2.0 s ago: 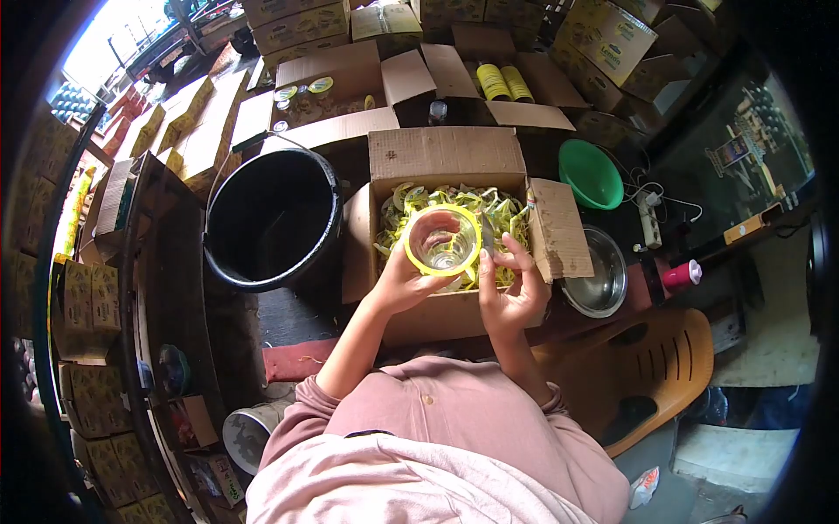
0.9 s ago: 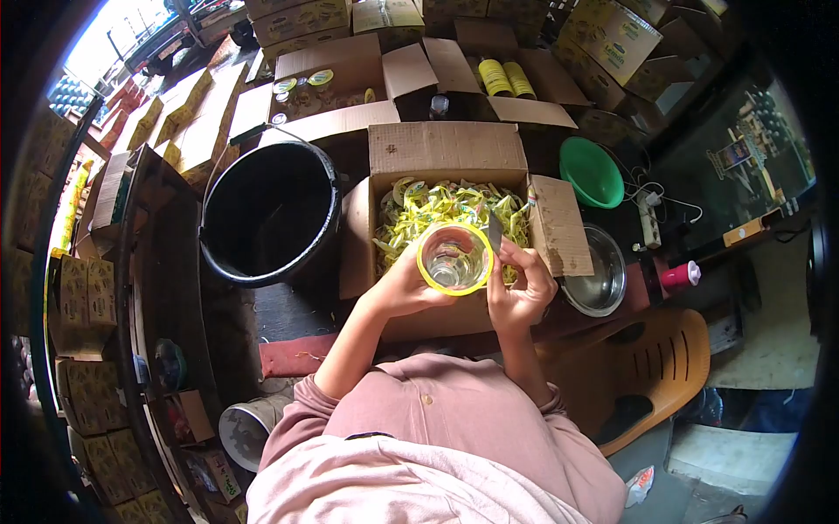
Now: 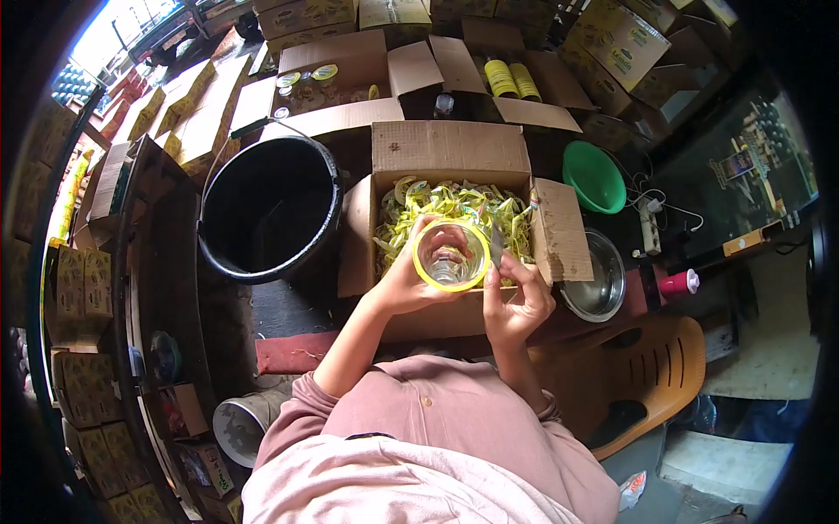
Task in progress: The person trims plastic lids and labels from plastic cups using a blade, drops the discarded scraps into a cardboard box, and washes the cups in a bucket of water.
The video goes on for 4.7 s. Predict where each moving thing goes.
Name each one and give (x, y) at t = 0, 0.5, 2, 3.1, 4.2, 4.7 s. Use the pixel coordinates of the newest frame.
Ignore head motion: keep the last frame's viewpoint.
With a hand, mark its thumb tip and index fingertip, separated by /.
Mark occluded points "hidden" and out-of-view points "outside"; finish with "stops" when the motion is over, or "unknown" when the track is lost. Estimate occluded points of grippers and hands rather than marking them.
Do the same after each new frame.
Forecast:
clear plastic cup with yellow rim: (450, 255) (454, 267) (457, 257) (464, 280) (447, 258) (452, 272)
left hand: (467, 298)/(455, 221) (459, 308)/(449, 218) (468, 299)/(462, 225) (462, 323)/(475, 250) (460, 297)/(451, 224) (453, 313)/(457, 231)

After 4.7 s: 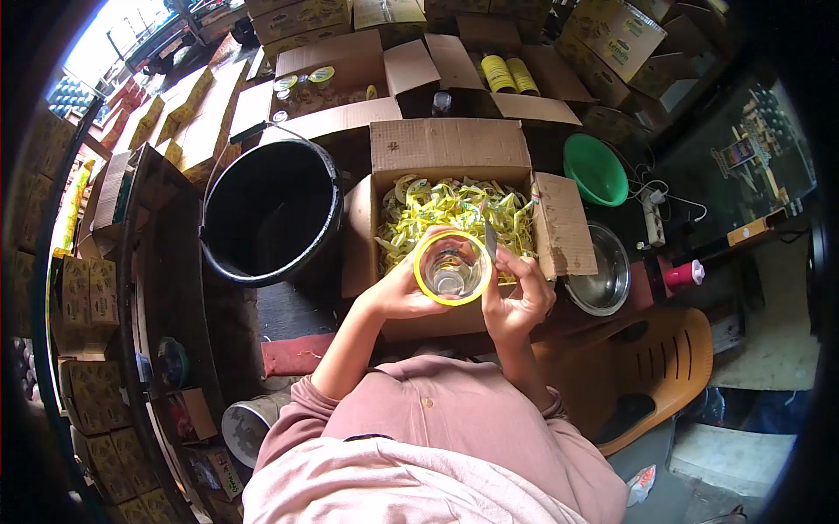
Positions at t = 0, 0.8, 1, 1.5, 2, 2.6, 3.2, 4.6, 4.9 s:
clear plastic cup with yellow rim: (452, 269) (441, 259) (442, 262) (440, 265) (437, 262) (433, 250) (437, 253) (442, 262) (441, 263)
left hand: (454, 310)/(456, 228) (455, 298)/(444, 219) (453, 301)/(448, 228) (444, 309)/(449, 231) (446, 302)/(442, 227) (451, 284)/(437, 218) (450, 291)/(441, 223) (446, 301)/(451, 237) (444, 302)/(452, 236)

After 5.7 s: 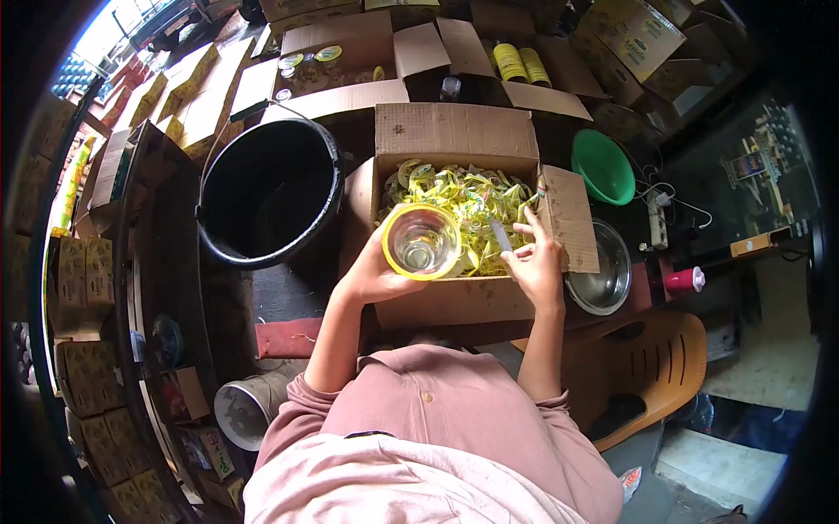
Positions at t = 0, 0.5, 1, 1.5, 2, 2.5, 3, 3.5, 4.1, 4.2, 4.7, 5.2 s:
clear plastic cup with yellow rim: (422, 242) (391, 230) (388, 230) (364, 234) (367, 277) (418, 269) (436, 272) (428, 251) (283, 199) (289, 200) (290, 190) (311, 145)
metal blade: (502, 237) (536, 220) (567, 250) (532, 226) (394, 271) (461, 265) (515, 235) (562, 247) (560, 256) stops
left hand: (432, 281)/(430, 215) (414, 260)/(384, 199) (394, 253)/(368, 197) (365, 284)/(333, 199) (368, 320)/(355, 253) (426, 322)/(422, 245) (451, 328)/(448, 252) (441, 295)/(417, 207) (251, 211)/(260, 192) (252, 210)/(269, 191) (189, 277)/(253, 227) (212, 216)/(209, 207)
right hand: (507, 256)/(528, 207) (531, 231)/(556, 208) (558, 252)/(585, 239) (525, 233)/(535, 221) (395, 283)/(398, 274) (459, 283)/(465, 269) (509, 253)/(519, 243) (556, 254)/(573, 241) (373, 214)/(378, 162) (311, 223)/(305, 153) (289, 200)/(281, 174) (321, 139)/(327, 101)

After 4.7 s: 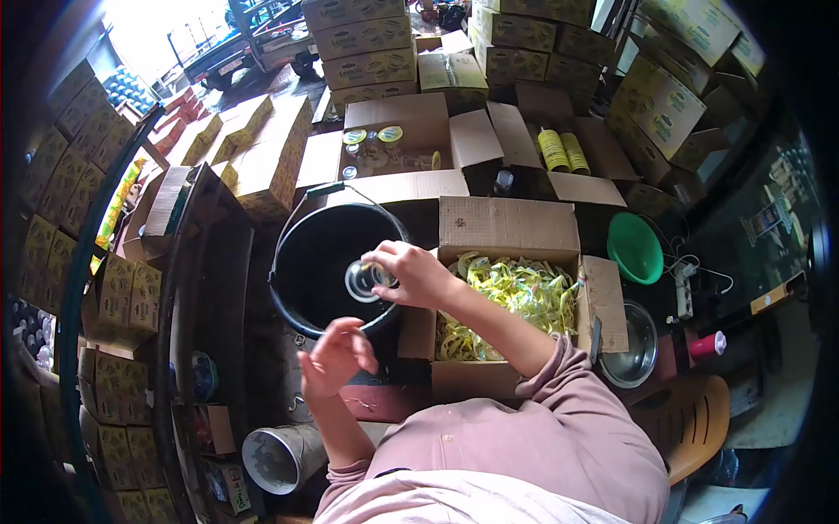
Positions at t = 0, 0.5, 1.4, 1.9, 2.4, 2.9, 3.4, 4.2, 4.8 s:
clear plastic cup with yellow rim: (371, 278) (393, 241) (501, 185) stops
metal blade: (595, 339) (595, 339) (595, 339) (595, 339) (595, 339) (595, 339) (598, 334) (534, 293) (354, 277)
plastic cup with yellow lemon lid: (350, 173) (350, 173) (350, 173) (349, 175) (404, 145) (436, 253) (337, 290) (346, 283) (335, 280)
left hand: (293, 352)/(356, 318) (299, 291)/(293, 281) (331, 282)/(322, 284) (326, 284)/(313, 286) (328, 293)/(314, 286) (406, 278)/(429, 254) (337, 278)/(322, 263) (371, 297)/(342, 265) (360, 288)/(322, 263)
right hand: (377, 291)/(371, 268) (410, 243)/(416, 209) (492, 164)/(504, 147) (358, 174)/(343, 175) (414, 142)/(414, 129) (479, 275)/(499, 238) (594, 342)/(607, 339) (523, 316)/(528, 300) (364, 300)/(346, 280)

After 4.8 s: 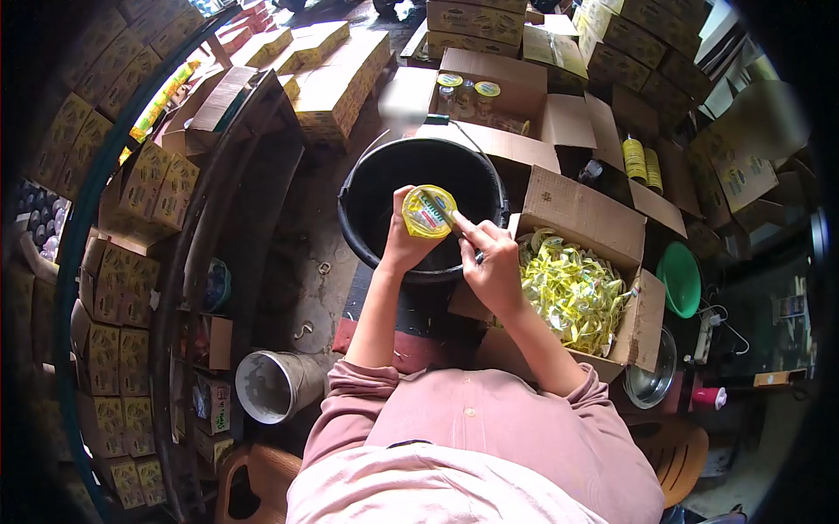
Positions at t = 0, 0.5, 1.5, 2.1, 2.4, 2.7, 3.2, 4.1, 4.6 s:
metal blade: (444, 216) (443, 216) (446, 220) (476, 250) (488, 228) (473, 227) (476, 226) (470, 230) (499, 232)
plastic cup with yellow lemon lid: (427, 214) (431, 214) (434, 216) (438, 220) (449, 229) stops
left hand: (452, 230)/(420, 191) (454, 232)/(422, 191) (452, 234)/(423, 192) (453, 237)/(431, 194) (459, 250)/(449, 203) (460, 252)/(449, 204) (461, 255)/(451, 204) stops
right hand: (466, 243)/(456, 217) (462, 249)/(452, 226) (471, 255)/(457, 233) (504, 278)/(490, 256) (521, 241)/(495, 230) (501, 232)/(476, 230) (503, 231)/(479, 230) (496, 232)/(467, 232) (531, 235)/(506, 231)

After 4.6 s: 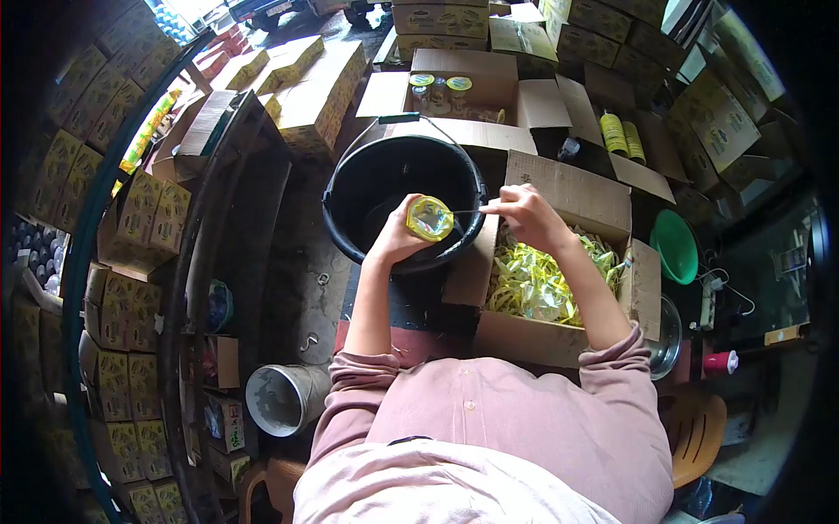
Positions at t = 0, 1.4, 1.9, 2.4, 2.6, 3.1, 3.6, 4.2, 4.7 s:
metal blade: (472, 211) (538, 321) (561, 315) (604, 307) (620, 311) (643, 327) (660, 330) (663, 303) (662, 280)
plastic cup with yellow lemon lid: (427, 219) (396, 211) (374, 156) (355, 229) (360, 230) (392, 238) (408, 228) (427, 222) (599, 259)
left hand: (440, 240)/(429, 200) (416, 219)/(423, 205) (400, 148)/(401, 136) (381, 252)/(366, 229) (382, 248)/(363, 226) (412, 256)/(387, 236) (427, 240)/(393, 232) (446, 228)/(413, 215) (609, 279)/(596, 248)
right hand: (509, 213)/(482, 211) (559, 340)/(553, 327) (578, 340)/(577, 324) (600, 333)/(607, 318) (610, 338)/(617, 320) (635, 346)/(642, 331) (655, 344)/(661, 334) (661, 315)/(664, 307) (657, 292)/(662, 284)

